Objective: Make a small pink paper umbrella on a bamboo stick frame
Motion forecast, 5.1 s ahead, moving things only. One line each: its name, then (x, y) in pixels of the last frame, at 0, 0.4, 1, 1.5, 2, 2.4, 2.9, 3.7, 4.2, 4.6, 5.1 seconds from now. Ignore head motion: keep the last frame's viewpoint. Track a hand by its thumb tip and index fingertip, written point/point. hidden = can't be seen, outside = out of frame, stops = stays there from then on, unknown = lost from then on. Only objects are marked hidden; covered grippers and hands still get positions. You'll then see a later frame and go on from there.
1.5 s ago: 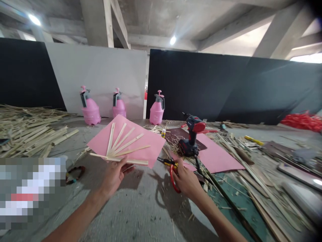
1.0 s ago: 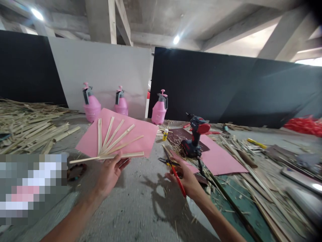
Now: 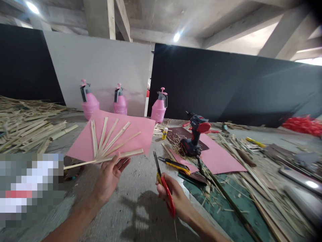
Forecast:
pink paper with bamboo stick frame: (112, 138) (114, 138) (121, 140) (124, 141) (123, 142) (123, 142) (122, 143) (126, 146) stops
left hand: (121, 154)/(120, 153) (122, 155)/(122, 156) (129, 160)/(128, 160) (132, 164)/(132, 163) (133, 165)/(132, 162) (136, 168)/(133, 164) (133, 165)/(132, 158) (137, 168)/(138, 170) stops
right hand: (156, 183)/(159, 189) (158, 190)/(150, 193) (160, 187)/(152, 196) (159, 185)/(155, 197) (160, 184)/(155, 197) (158, 182)/(157, 200) (156, 180)/(158, 196) (158, 182)/(157, 193) stops

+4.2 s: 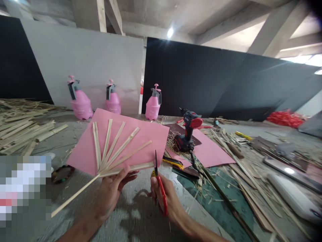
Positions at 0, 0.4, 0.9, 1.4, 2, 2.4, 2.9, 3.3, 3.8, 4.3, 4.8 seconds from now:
red-handled scissors: (158, 177) (158, 177) (159, 177) (160, 176) (160, 175) (161, 174) (162, 173) stops
left hand: (130, 167)/(131, 167) (130, 166)/(131, 167) (130, 166)/(131, 168) (129, 166)/(131, 168) (131, 166)/(132, 168) (129, 166)/(130, 166) (129, 167)/(130, 163) (129, 166)/(129, 166) (130, 166)/(131, 167) (130, 168)/(131, 171) (130, 169)/(130, 175)
right hand: (152, 176)/(152, 189) (150, 177)/(152, 190) (152, 177)/(152, 188) (152, 176)/(154, 187) (154, 175)/(154, 186) (154, 175)/(154, 186) (155, 173)/(155, 184) (155, 172)/(157, 183) (156, 172)/(158, 184) (157, 170)/(157, 182) (157, 170)/(157, 182)

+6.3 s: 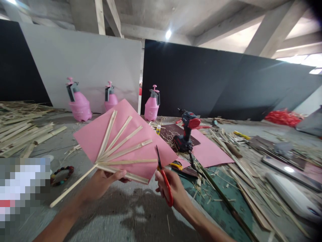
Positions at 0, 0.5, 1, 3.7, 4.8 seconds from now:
pink paper with bamboo stick frame: (124, 144) (124, 144) (125, 146) (128, 153) (126, 154)
left hand: (126, 171)/(127, 179) (126, 172)/(128, 178) (124, 173)/(126, 180) (123, 177)/(123, 173) (122, 159)/(119, 150)

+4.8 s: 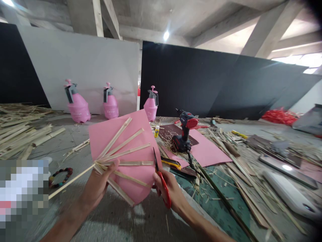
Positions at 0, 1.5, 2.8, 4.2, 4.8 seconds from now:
pink paper with bamboo stick frame: (124, 155) (125, 157) (125, 160) stops
left hand: (120, 159)/(117, 150) (120, 161)/(117, 151) (120, 163)/(117, 151) (121, 164)/(120, 157) (121, 163)/(120, 159)

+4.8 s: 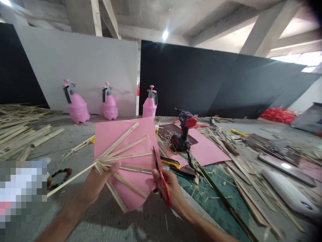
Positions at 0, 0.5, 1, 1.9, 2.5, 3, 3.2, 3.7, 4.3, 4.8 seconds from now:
pink paper with bamboo stick frame: (126, 161) (127, 163) (127, 163) (127, 166) (128, 167) (127, 169) (126, 169) (126, 171) (126, 174) (125, 177)
left hand: (120, 163)/(119, 159) (121, 163)/(120, 157) (120, 162)/(119, 155) (121, 167)/(120, 161) (120, 167)/(119, 166) (119, 169)/(120, 165) (118, 169)/(120, 162) (117, 171)/(116, 168) (119, 174)/(117, 172) (118, 171)/(115, 177)

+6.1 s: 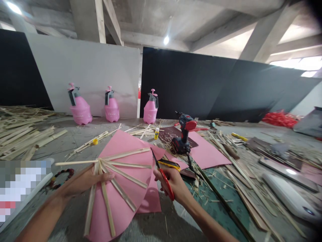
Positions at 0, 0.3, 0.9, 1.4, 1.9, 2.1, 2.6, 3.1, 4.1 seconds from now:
pink paper with bamboo stick frame: (119, 182) (117, 183) (121, 177) (113, 170) (110, 161) (117, 168) (125, 165) (125, 168) (111, 151)
red-handled scissors: (160, 171) (161, 170) (161, 170) (161, 172) (179, 163) (175, 149) (166, 160) (163, 163) (166, 171)
pink paper offcut: (151, 200) (151, 200) (149, 200) (147, 201) (142, 204) stops
left hand: (113, 176)/(118, 163) (112, 176)/(118, 164) (114, 168)/(117, 161) (107, 153)/(109, 150) (107, 148)/(103, 150) (115, 153)/(106, 155) (125, 151)/(112, 152) unknown
right hand: (153, 170)/(157, 182) (153, 170)/(156, 182) (154, 168)/(157, 180) (151, 178)/(165, 184) (167, 157)/(167, 158) (166, 146)/(163, 150) (154, 163)/(161, 168) (150, 168)/(158, 170) (162, 178)/(160, 177)

